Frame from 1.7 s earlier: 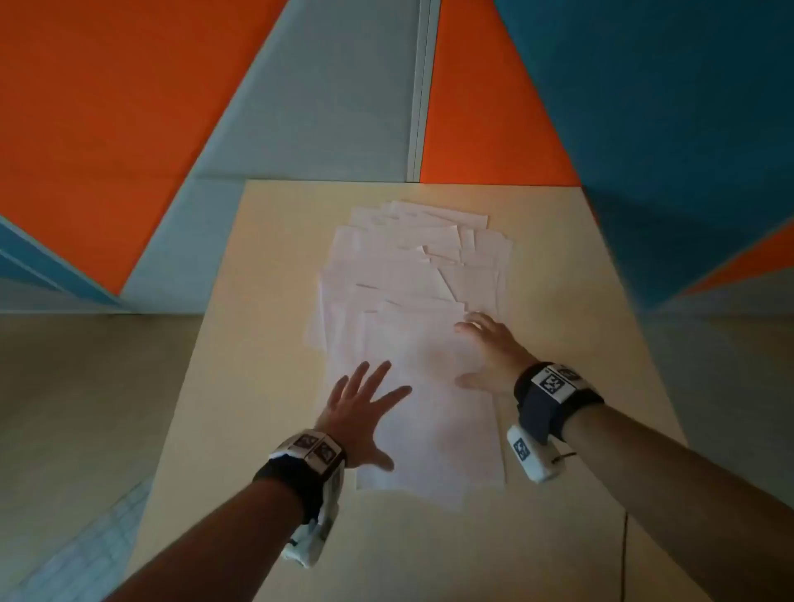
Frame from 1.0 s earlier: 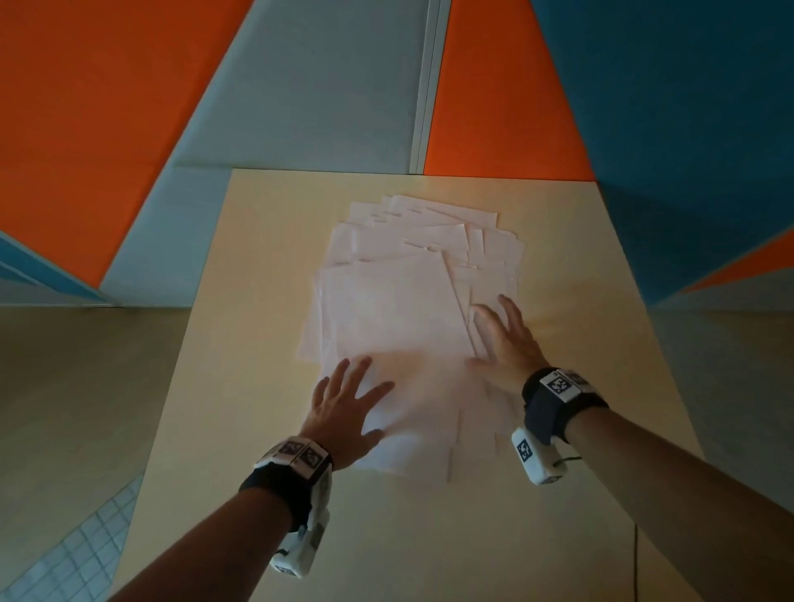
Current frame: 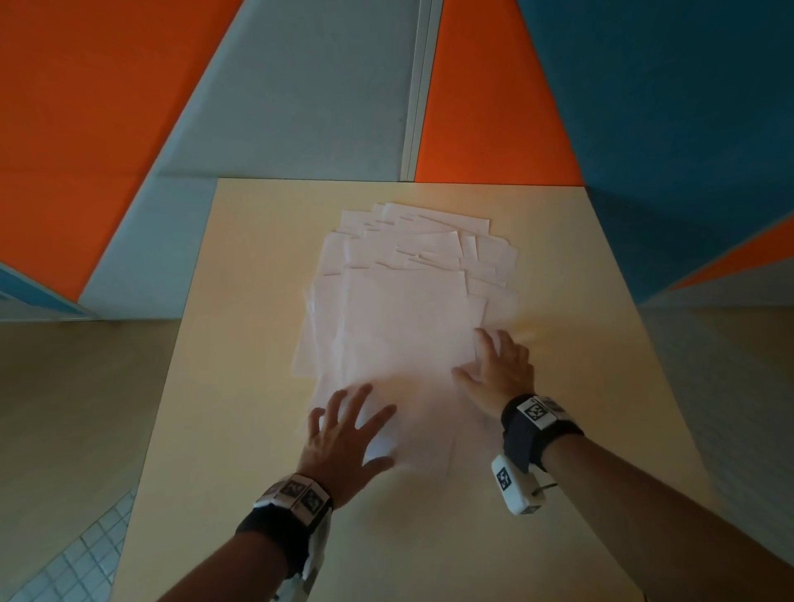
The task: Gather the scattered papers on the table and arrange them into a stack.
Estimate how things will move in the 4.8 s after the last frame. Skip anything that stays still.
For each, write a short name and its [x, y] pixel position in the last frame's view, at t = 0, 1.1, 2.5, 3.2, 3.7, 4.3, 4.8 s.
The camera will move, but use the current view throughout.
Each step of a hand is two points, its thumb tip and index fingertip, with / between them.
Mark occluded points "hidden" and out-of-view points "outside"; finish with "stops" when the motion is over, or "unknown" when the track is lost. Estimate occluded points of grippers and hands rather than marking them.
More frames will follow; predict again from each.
left hand: [395, 469]/[388, 422] [343, 334]/[328, 297] [343, 389]/[338, 364] [347, 336]/[332, 299] [364, 319]/[356, 285] [352, 290]/[340, 262] [405, 397]/[418, 319]
right hand: [457, 370]/[477, 333] [471, 315]/[484, 293] [482, 384]/[484, 385] [471, 298]/[483, 304] [465, 279]/[478, 272] [458, 263]/[472, 256] [420, 253]/[422, 218]

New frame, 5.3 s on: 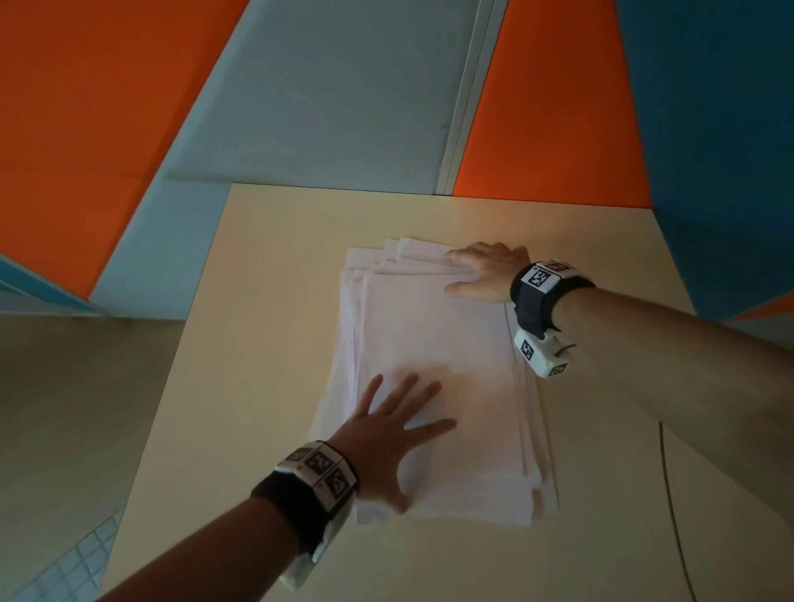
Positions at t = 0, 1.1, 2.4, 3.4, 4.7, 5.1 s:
stack of white paper sheets: [437, 376] [419, 419] [413, 428] [403, 428] [410, 424] [412, 423]
left hand: [412, 505]/[459, 414] [409, 551]/[435, 447] [352, 522]/[326, 454] [359, 427]/[347, 369] [368, 446]/[351, 383] [360, 439]/[347, 383]
right hand: [446, 288]/[447, 255] [445, 333]/[467, 293] [474, 497]/[495, 476] [463, 407]/[495, 371] [453, 442]/[500, 387] [461, 455]/[507, 398]

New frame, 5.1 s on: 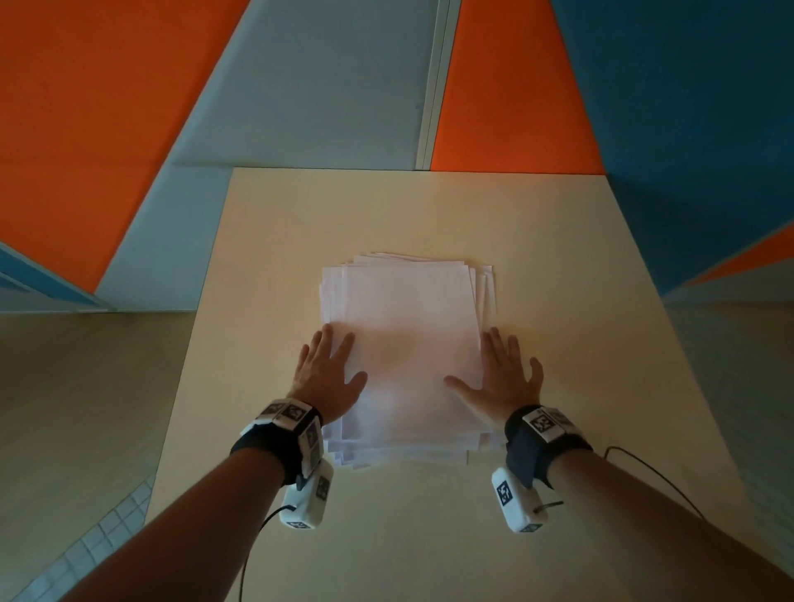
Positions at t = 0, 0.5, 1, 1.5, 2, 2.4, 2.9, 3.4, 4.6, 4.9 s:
left hand: [362, 369]/[348, 326] [360, 395]/[334, 353] [366, 435]/[334, 388] [362, 443]/[330, 397] [364, 440]/[342, 396] [351, 376]/[332, 333] [352, 352]/[334, 313] [358, 351]/[338, 311] [353, 415]/[324, 390] [347, 393]/[319, 389]
right hand: [447, 376]/[485, 332] [456, 390]/[489, 349] [456, 425]/[500, 379] [449, 436]/[499, 388] [445, 431]/[490, 385] [460, 363]/[486, 326] [445, 338]/[469, 319] [439, 333]/[466, 309] [472, 400]/[493, 388] [469, 400]/[493, 388]

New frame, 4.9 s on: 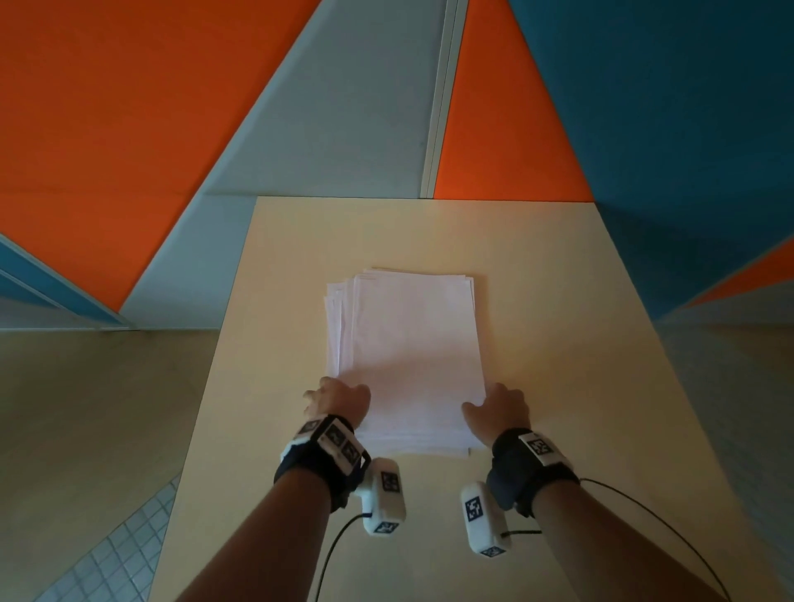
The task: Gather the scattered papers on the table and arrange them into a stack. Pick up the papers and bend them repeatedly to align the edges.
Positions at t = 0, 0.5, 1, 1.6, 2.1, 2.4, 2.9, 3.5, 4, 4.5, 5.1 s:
stack of white paper sheets: [411, 360] [409, 359] [408, 361] [413, 340] [427, 304] [427, 302] [437, 313] [435, 321] [436, 335] [431, 350] [428, 364]
left hand: [357, 394]/[332, 393] [361, 374]/[335, 379] [371, 378]/[364, 361] [361, 371]/[355, 344] [363, 329]/[358, 306] [366, 320]/[362, 301] [373, 335]/[368, 311] [390, 343]/[373, 309] [386, 338]/[381, 317] [382, 353]/[375, 343] [383, 350]/[374, 343]
right hand: [469, 404]/[491, 394] [471, 407]/[491, 396] [458, 410]/[490, 392] [460, 355]/[482, 341] [473, 336]/[479, 322] [480, 331]/[491, 318] [475, 346]/[487, 332] [473, 355]/[481, 337] [474, 357]/[482, 344] [461, 347]/[469, 343] [463, 362]/[486, 345]

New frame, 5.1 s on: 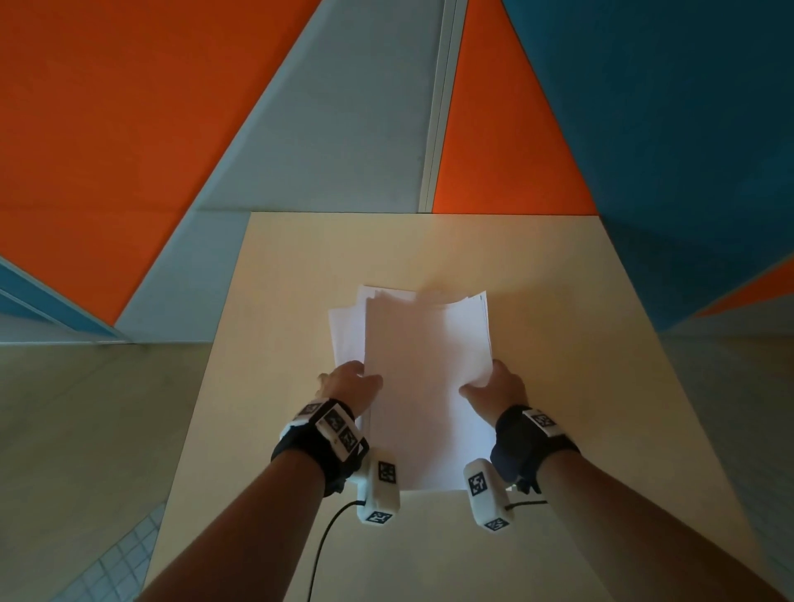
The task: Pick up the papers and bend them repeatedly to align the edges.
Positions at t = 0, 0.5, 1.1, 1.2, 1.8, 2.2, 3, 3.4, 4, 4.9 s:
stack of white paper sheets: [426, 391] [437, 395] [440, 396] [440, 396] [444, 400] [463, 372] [504, 416] [471, 412] [448, 421] [440, 421]
left hand: [378, 378]/[369, 369] [382, 379]/[376, 370] [383, 373]/[385, 370] [382, 372]/[380, 363] [399, 394]/[396, 351] [408, 396]/[402, 365] [391, 416]/[386, 378] [344, 414]/[329, 390] [357, 393]/[341, 392] [369, 412]/[362, 384]
right hand: [463, 388]/[487, 368] [475, 400]/[496, 384] [476, 402]/[499, 383] [476, 402]/[500, 383] [470, 406]/[494, 388] [502, 391]/[523, 368] [550, 411]/[555, 408] [513, 409]/[514, 399] [493, 417]/[505, 415] [483, 414]/[484, 399]

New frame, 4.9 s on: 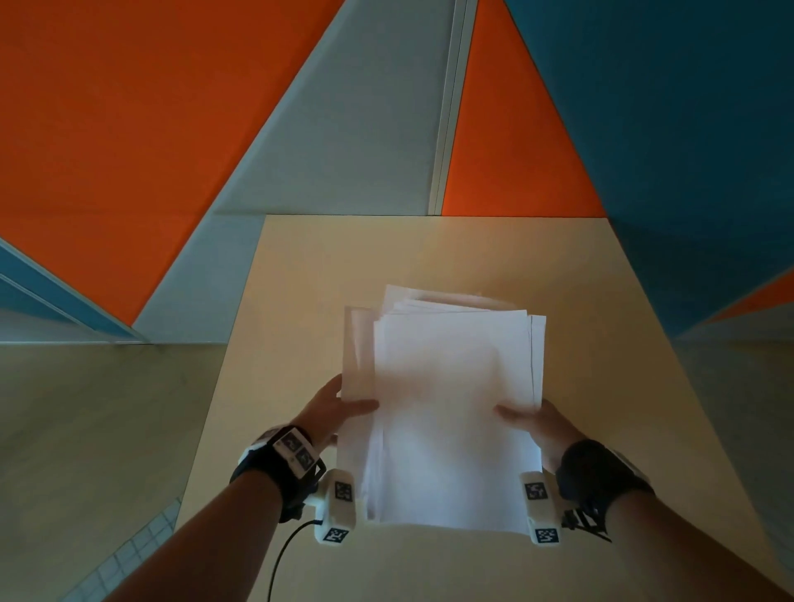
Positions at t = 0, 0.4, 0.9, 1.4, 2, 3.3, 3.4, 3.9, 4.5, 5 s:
stack of white paper sheets: [449, 416] [450, 373] [436, 343] [430, 339] [436, 337] [443, 352] [443, 352] [441, 353] [430, 348] [437, 349]
left hand: [380, 406]/[372, 380] [387, 386]/[392, 371] [364, 350]/[365, 319] [363, 362]/[366, 325] [382, 333]/[360, 293] [350, 272]/[361, 274] [348, 269]/[361, 271] [395, 330]/[370, 283] [396, 350]/[372, 318] [403, 363]/[392, 342]
right hand: [492, 409]/[492, 395] [495, 384]/[505, 375] [490, 366]/[499, 344] [476, 360]/[484, 327] [476, 367]/[487, 340] [481, 373]/[493, 332] [480, 377]/[490, 336] [477, 376]/[487, 345] [460, 375]/[472, 352] [463, 377]/[474, 353]

